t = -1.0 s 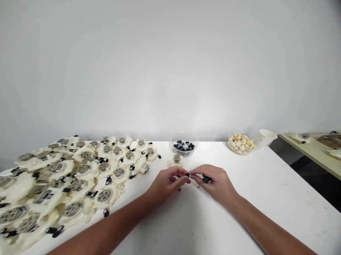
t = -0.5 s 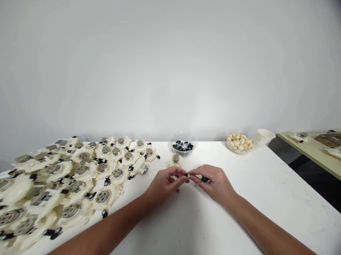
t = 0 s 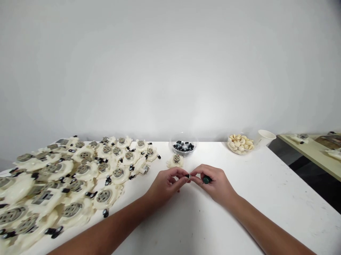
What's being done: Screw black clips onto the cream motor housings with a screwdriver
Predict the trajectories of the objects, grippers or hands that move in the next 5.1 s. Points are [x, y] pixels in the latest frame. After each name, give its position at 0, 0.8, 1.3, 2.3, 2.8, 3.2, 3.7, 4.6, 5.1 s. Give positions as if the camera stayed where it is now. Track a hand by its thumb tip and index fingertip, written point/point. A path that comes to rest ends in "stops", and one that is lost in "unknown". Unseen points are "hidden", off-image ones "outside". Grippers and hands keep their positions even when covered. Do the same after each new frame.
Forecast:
green-handled screwdriver: [206, 180] [199, 167] [202, 172] [196, 169] [198, 166] [200, 166] stops
small black clip: [188, 176] [179, 163] [196, 180] [189, 174] [180, 167] stops
left hand: [188, 178]/[189, 177] [177, 164]/[179, 163] [186, 180]/[186, 176] [190, 182]/[188, 176] [183, 170]/[182, 166] [181, 166]/[180, 165] stops
right hand: [192, 178]/[191, 178] [198, 169]/[195, 164] [203, 177]/[203, 174] [190, 174]/[191, 177] [197, 168]/[195, 169] [199, 170]/[195, 165] [201, 169]/[199, 164] [201, 169]/[197, 164] [200, 170]/[198, 168]

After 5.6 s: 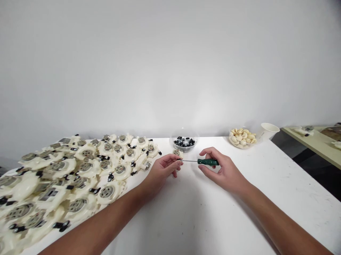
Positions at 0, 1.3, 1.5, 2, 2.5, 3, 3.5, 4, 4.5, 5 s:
right hand: [201, 165]/[201, 159] [200, 164]/[198, 161] [200, 163]/[198, 163] [199, 164]/[199, 163] [198, 165]/[199, 163] [198, 166]/[201, 169] [199, 167]/[197, 166] [199, 165]/[201, 164] stops

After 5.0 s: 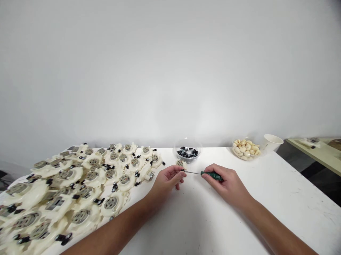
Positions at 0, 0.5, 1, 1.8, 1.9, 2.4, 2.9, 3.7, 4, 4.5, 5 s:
right hand: [204, 175]/[205, 177] [204, 176]/[204, 176] [205, 175]/[207, 184] [204, 175]/[201, 168] [204, 177]/[202, 172] [204, 178]/[201, 175] [204, 177]/[201, 174] [204, 175]/[204, 181] [203, 177]/[204, 174] [203, 176]/[208, 184] [203, 173]/[209, 186]

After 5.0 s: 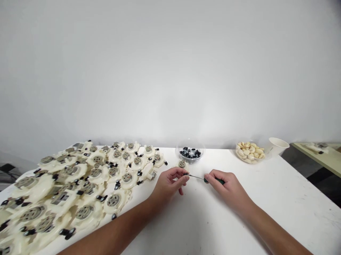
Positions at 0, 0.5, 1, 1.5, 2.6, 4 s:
green-handled screwdriver: [209, 179] [207, 176] [208, 177] [207, 176] [207, 179] [209, 171]
small black clip: [187, 174] [186, 172] [186, 174] [185, 172] [185, 173] [200, 174]
right hand: [205, 174]/[211, 187] [205, 179]/[207, 180] [207, 175]/[209, 185] [204, 179]/[207, 180] [204, 176]/[206, 187] [202, 174]/[200, 179]

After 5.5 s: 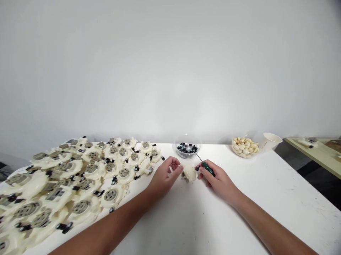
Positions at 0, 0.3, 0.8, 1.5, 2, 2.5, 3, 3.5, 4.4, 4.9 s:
green-handled screwdriver: [205, 166] [205, 166] [203, 167] [205, 166] [206, 165] [205, 166] [203, 167] [203, 169] [207, 164] [201, 172]
small black clip: [197, 168] [197, 168] [195, 171] [198, 169] [198, 168] [197, 169] [196, 171] [195, 173] [200, 166] [194, 174]
cream motor housing: [189, 173] [188, 174] [187, 175] [188, 173] [190, 175] [189, 175] [188, 173] [188, 184] [193, 178] [190, 191]
left hand: [182, 166]/[180, 169] [189, 185]/[188, 167] [182, 167]/[183, 169] [179, 169]/[175, 175] [183, 179]/[181, 177] [184, 173]/[177, 181] [189, 181]/[182, 172] [185, 170]/[179, 182] [188, 178]/[191, 168] [191, 180]/[192, 181]
right hand: [200, 167]/[199, 171] [200, 168]/[199, 172] [199, 169]/[197, 174] [201, 168]/[198, 171] [201, 168]/[201, 173] [201, 167]/[200, 172] [200, 169]/[199, 175] [198, 171]/[198, 177] [201, 164]/[201, 176] [198, 173]/[197, 185]

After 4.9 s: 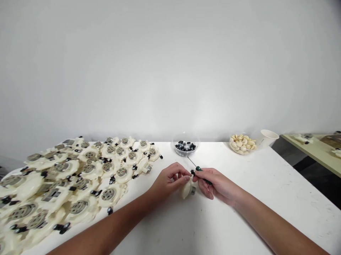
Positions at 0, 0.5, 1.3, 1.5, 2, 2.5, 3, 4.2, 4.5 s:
green-handled screwdriver: [199, 169] [197, 171] [197, 172] [198, 170] [200, 176] [200, 176] [200, 176] [201, 164] [200, 164]
small black clip: [192, 172] [191, 175] [190, 177] [189, 174] [189, 176] [188, 176] [188, 176] [179, 161] [179, 162]
cream motor housing: [188, 188] [188, 188] [190, 192] [188, 189] [186, 189] [187, 192] [189, 190] [181, 172] [180, 173]
left hand: [189, 178]/[190, 179] [189, 176]/[192, 177] [189, 180]/[191, 181] [187, 177]/[188, 179] [188, 178]/[189, 178] [188, 179]/[190, 179] [188, 179]/[189, 179] [178, 162]/[179, 164] [179, 163]/[180, 165]
right hand: [196, 171]/[195, 183] [193, 172]/[197, 183] [191, 174]/[197, 185] [193, 173]/[194, 177] [193, 180]/[186, 172] [192, 180]/[185, 173] [192, 180]/[192, 178] [201, 167]/[198, 163] [201, 167]/[198, 163]

